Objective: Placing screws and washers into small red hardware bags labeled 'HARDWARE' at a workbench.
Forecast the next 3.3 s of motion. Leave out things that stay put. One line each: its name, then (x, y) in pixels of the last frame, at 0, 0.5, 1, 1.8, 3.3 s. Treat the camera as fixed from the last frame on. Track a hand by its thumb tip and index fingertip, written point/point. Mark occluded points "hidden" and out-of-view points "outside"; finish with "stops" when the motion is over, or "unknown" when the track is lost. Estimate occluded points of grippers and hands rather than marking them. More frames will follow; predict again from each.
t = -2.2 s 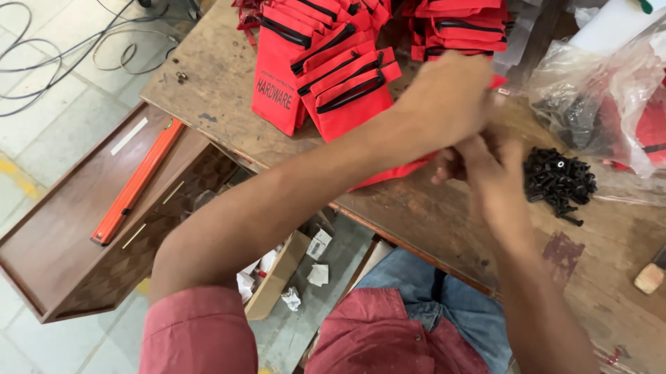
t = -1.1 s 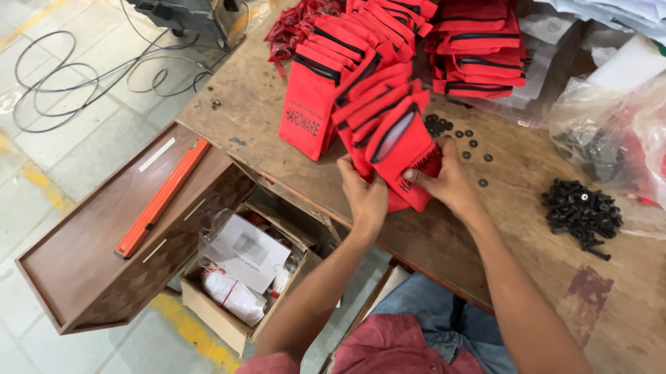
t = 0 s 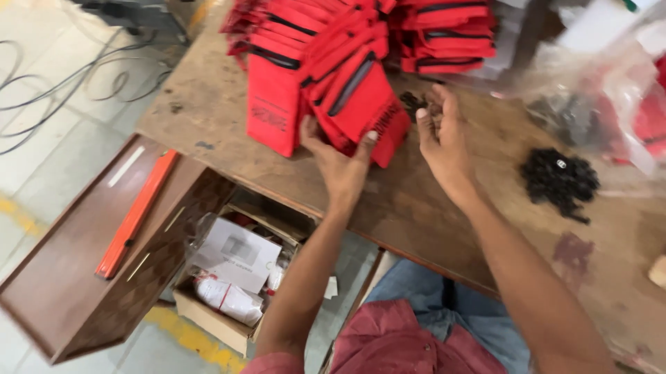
stack of red HARDWARE pouches: (339, 88) (339, 65) stops
handful of black screws: hidden hidden (543, 192) (535, 191) (526, 212)
left hand: (372, 132)/(306, 116) (398, 152)/(369, 138) (527, 208)/(555, 199) (546, 209)/(554, 196) (496, 180)/(540, 193)
right hand: (423, 110)/(436, 88) (594, 216)/(600, 196) (594, 233)/(593, 220) (585, 247)/(587, 226) (542, 220)/(546, 215)

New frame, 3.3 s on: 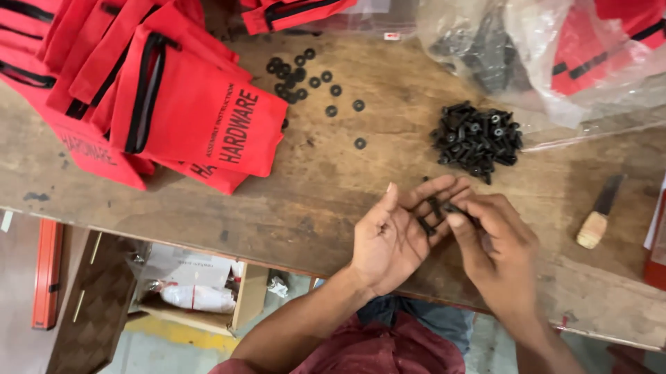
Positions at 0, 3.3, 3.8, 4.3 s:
handful of black screws: (432, 214) (422, 215) (423, 216) (440, 226)
dark hex key: hidden hidden (400, 222) (417, 235)
left hand: (391, 180)/(451, 178) (381, 187)/(435, 179) (396, 195)/(434, 181) (420, 205)/(452, 191)
right hand: (454, 215)/(460, 204) (490, 232)/(491, 212) unknown

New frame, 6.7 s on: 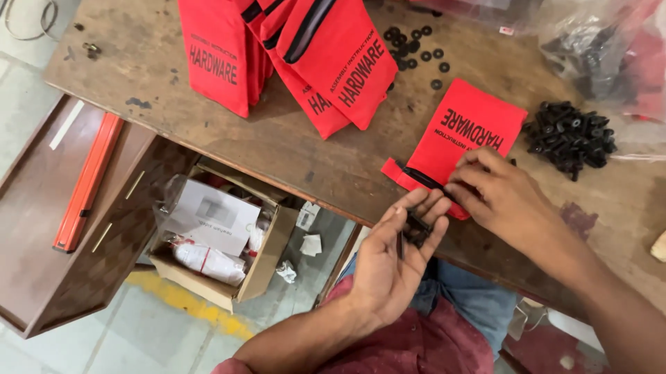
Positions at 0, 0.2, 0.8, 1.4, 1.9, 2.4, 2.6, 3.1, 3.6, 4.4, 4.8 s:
red HARDWARE zip pouch: (460, 145) (469, 145) (465, 153) (452, 161) (439, 176) (442, 138) (405, 84) (341, 79) (349, 76) stops
handful of black screws: (418, 229) (418, 220) (426, 214) (433, 194) hidden hidden hidden hidden hidden hidden hidden
handful of black screws: hidden hidden hidden hidden hidden hidden hidden hidden hidden (511, 148) (516, 177)
dark hex key: (401, 243) (401, 234) (410, 230) hidden hidden hidden hidden hidden hidden hidden hidden
left hand: (398, 210)/(423, 192) (400, 202)/(423, 183) (404, 198)/(429, 184) (383, 154)/(448, 149) (399, 157)/(461, 155) (444, 220)/(402, 154) (387, 150)/(380, 112) (360, 138)/(335, 132) (466, 197)/(470, 185) (502, 152)/(514, 141) (514, 158)/(534, 154)
right hand: (458, 195)/(456, 178) (460, 202)/(457, 177) (462, 196)/(461, 192) (464, 201)/(460, 202) (474, 195)/(468, 202) (491, 144)/(479, 143) (480, 151)/(458, 149) (542, 187)/(533, 168) (493, 227)/(506, 204) (587, 200)/(597, 178) (579, 187)/(595, 174)

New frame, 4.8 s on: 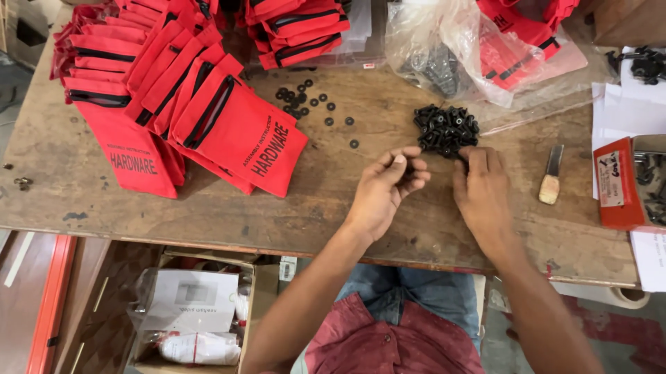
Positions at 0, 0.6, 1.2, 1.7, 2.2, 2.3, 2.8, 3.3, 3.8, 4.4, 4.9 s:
red HARDWARE zip pouch: hidden hidden hidden hidden hidden hidden hidden hidden hidden (360, 102) (374, 186)
handful of black screws: (408, 171) (400, 181) (394, 179) (396, 180) (411, 180) (416, 184) (425, 188) (412, 190) (389, 196) (372, 238) (354, 269)
dark hex key: hidden hidden hidden hidden hidden hidden outside (407, 182) hidden hidden (350, 289)
left hand: (399, 157)/(415, 149) (361, 163)/(406, 157) (352, 165)/(400, 157) (353, 166)/(403, 159) (368, 169)/(414, 163) (375, 174)/(420, 168) (384, 176)/(430, 168) (384, 178)/(414, 170) (378, 178)/(395, 168) (364, 204)/(378, 212) (333, 260)/(355, 246)
right hand: (459, 164)/(465, 151) (415, 171)/(417, 153) (453, 156)/(455, 142) (411, 169)/(411, 156) outside outside outside (428, 203)/(424, 190) (352, 13)/outside (417, 120)/(418, 98) (386, 235)/(379, 213)

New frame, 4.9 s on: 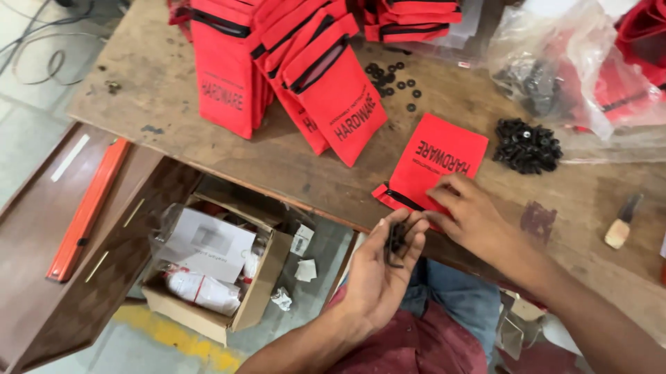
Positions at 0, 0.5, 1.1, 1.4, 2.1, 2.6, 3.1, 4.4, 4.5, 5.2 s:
red HARDWARE zip pouch: (435, 166) (447, 158) (453, 161) (448, 163) (451, 162) (434, 178) (417, 181) (362, 99) stops
handful of black screws: (399, 236) (403, 213) (410, 211) (408, 216) (415, 216) (412, 209) hidden hidden hidden hidden
dark hex key: (389, 252) (395, 226) (399, 231) (397, 220) (403, 233) (406, 224) hidden hidden hidden hidden
left hand: (380, 222)/(404, 215) (381, 198)/(410, 185) (401, 216)/(416, 185) (417, 221)/(418, 191) (385, 200)/(420, 190) (375, 189)/(417, 184) (379, 170)/(433, 174) unknown
right hand: (433, 216)/(432, 193) (443, 206)/(436, 187) (450, 192)/(450, 187) (448, 192)/(447, 186) (452, 193)/(451, 192) (439, 209)/(433, 213) (444, 202)/(435, 204) (459, 111)/(450, 119) (472, 151)/(471, 154) (534, 177)/(546, 160)

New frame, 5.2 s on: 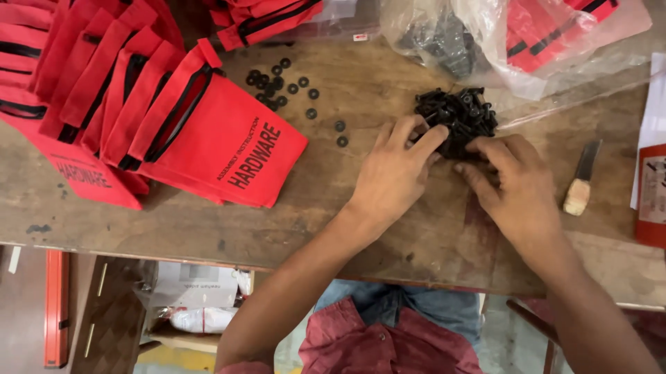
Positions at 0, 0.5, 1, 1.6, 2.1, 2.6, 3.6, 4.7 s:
handful of black screws: (432, 135) (418, 153) (387, 134) (376, 177) (381, 182) (384, 182) (398, 185) (391, 188)
left hand: (431, 156)/(444, 130) (397, 170)/(420, 130) (371, 157)/(394, 106) (357, 163)/(392, 148) (342, 155)/(402, 149) (339, 157)/(402, 153) (352, 162)/(412, 158) (346, 161)/(407, 154)
right hand: (464, 167)/(473, 143) (463, 184)/(466, 163) (484, 179)/(482, 165) (479, 178)/(481, 173) (463, 186)/(456, 172) (461, 175)/(460, 154) unknown

